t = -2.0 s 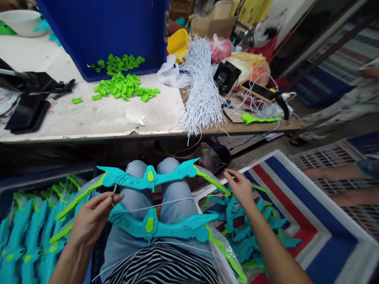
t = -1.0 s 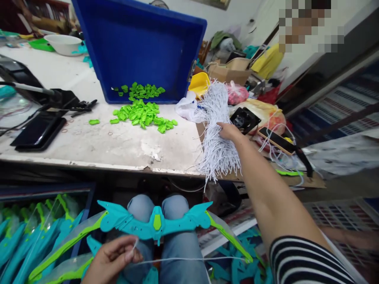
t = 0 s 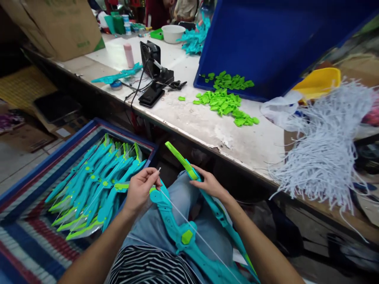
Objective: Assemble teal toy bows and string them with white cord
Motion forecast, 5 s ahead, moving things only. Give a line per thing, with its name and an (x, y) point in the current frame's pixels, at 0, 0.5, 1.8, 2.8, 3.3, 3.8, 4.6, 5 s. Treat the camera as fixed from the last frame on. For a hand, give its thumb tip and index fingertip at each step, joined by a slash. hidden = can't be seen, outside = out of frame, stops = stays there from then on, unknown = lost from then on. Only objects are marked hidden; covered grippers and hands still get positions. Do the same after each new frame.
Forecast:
teal toy bow with green tips: (221, 219) (221, 211) (220, 218) (217, 217) (221, 225) (230, 231) (218, 232) (198, 237)
white cord: (195, 232) (201, 209) (197, 212) (226, 239) (231, 234) (250, 244) (227, 247) (189, 222)
white cord: (144, 259) (144, 259) (144, 259) (144, 259) (144, 259) (144, 259) (142, 246) (141, 243)
left hand: (160, 170)/(159, 175) (173, 151)/(171, 155) (173, 156)/(170, 152) (163, 148)/(166, 149) (171, 149)/(167, 153) (171, 155)/(176, 156) (122, 216)/(125, 216) (129, 229)/(133, 224)
right hand: (191, 181)/(188, 164) (192, 183)/(189, 167) (171, 154)/(169, 157) (170, 154)/(167, 157) (170, 152)/(164, 147) (175, 152)/(171, 155) (170, 168)/(167, 172) (125, 198)/(118, 194)

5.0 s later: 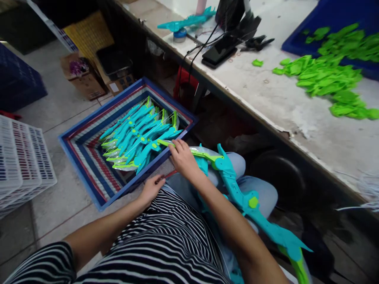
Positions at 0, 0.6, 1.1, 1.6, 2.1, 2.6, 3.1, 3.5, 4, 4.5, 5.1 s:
teal toy bow with green tips: (207, 207) (216, 206) (212, 210) (216, 218) (220, 223) (219, 224) (212, 222) (209, 210) (204, 200) (204, 198) (209, 203)
white cord: (246, 189) (207, 153) (207, 153) (207, 153) (207, 153) (207, 153) (207, 153) (207, 153) hidden hidden hidden
white cord: (175, 192) (198, 219) (194, 219) (184, 204) (189, 194) (192, 195) (180, 197) (190, 115) (180, 188) (178, 180) (188, 182)
left hand: (164, 178)/(166, 177) (165, 190)/(165, 192) (181, 173)/(183, 185) (173, 148)/(172, 151) (182, 136)/(183, 139) (187, 136)/(184, 133) (180, 136)/(180, 133) (180, 136)/(187, 135) (177, 122)/(178, 124) (188, 123)/(185, 129) (184, 128)/(184, 130)
right hand: (171, 153)/(165, 147) (179, 142)/(174, 135) (172, 150)/(174, 141) (182, 154)/(186, 145) (183, 153)/(187, 146) (181, 154)/(184, 146) (183, 132)/(181, 131) (213, 105)/(213, 112) (178, 134)/(175, 135) (185, 127)/(181, 125) (184, 127)/(180, 126)

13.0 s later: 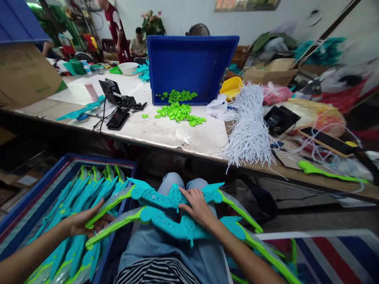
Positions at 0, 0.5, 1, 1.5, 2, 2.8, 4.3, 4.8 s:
teal toy bow with green tips: (174, 197) (178, 195) (177, 205) (185, 186) (180, 190) (187, 194) (191, 195) (187, 195)
small green plastic cap: hidden hidden (190, 121) (193, 159) (191, 179) (187, 196) (199, 146) (190, 195)
left hand: (109, 201)/(114, 222) (183, 128)/(184, 122) (193, 128)/(195, 123) (193, 153)/(197, 154) (183, 174)/(186, 175) (193, 191)/(190, 190) (194, 192)/(188, 191) (195, 185)/(184, 187)
right hand: (178, 205)/(178, 188) (183, 203)/(183, 190) (176, 212)/(180, 198) (201, 172)/(201, 162) (190, 184)/(188, 179) (187, 196)/(186, 193) (199, 141)/(199, 139) (190, 198)/(188, 194)

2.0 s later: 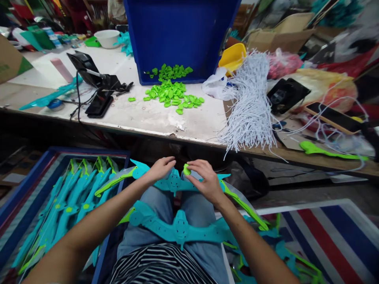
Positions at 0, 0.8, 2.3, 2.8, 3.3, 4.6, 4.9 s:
teal toy bow with green tips: (174, 181) (182, 184) (187, 184) (183, 185) (186, 184) (183, 182) (183, 182)
small green plastic cap: (187, 170) (183, 185) (195, 131) (186, 185) (184, 190) (183, 181) (183, 181)
small green plastic cap: hidden hidden hidden hidden hidden (197, 132) (206, 199)
left hand: (178, 163)/(181, 164) (188, 180)/(186, 179) (190, 181)/(184, 180) (191, 173)/(179, 176) (189, 185)/(182, 181) (176, 264)/(186, 214) unknown
right hand: (186, 175)/(183, 170) (183, 186)/(181, 182) (194, 125)/(194, 123) (185, 188)/(183, 184) (183, 189)/(188, 179) (194, 133)/(193, 132) (205, 205)/(203, 199)

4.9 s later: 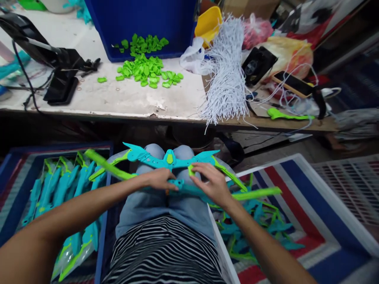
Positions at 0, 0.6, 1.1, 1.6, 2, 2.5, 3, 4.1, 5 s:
teal toy bow with green tips: (175, 194) (175, 185) (177, 184) (171, 191) (174, 186) (174, 187) (174, 187) (169, 190) (168, 194)
small green plastic cap: (191, 170) (177, 191) (177, 191) (175, 151) (174, 122) (173, 90) (183, 98) (170, 195) (166, 195)
right hand: (191, 174)/(189, 170) (177, 195)/(173, 190) (176, 194)/(179, 180) (177, 106)/(174, 103) (169, 85)/(166, 88) (174, 91)/(172, 91) (185, 98)/(185, 99) (171, 198)/(167, 194) (205, 126)/(204, 127)

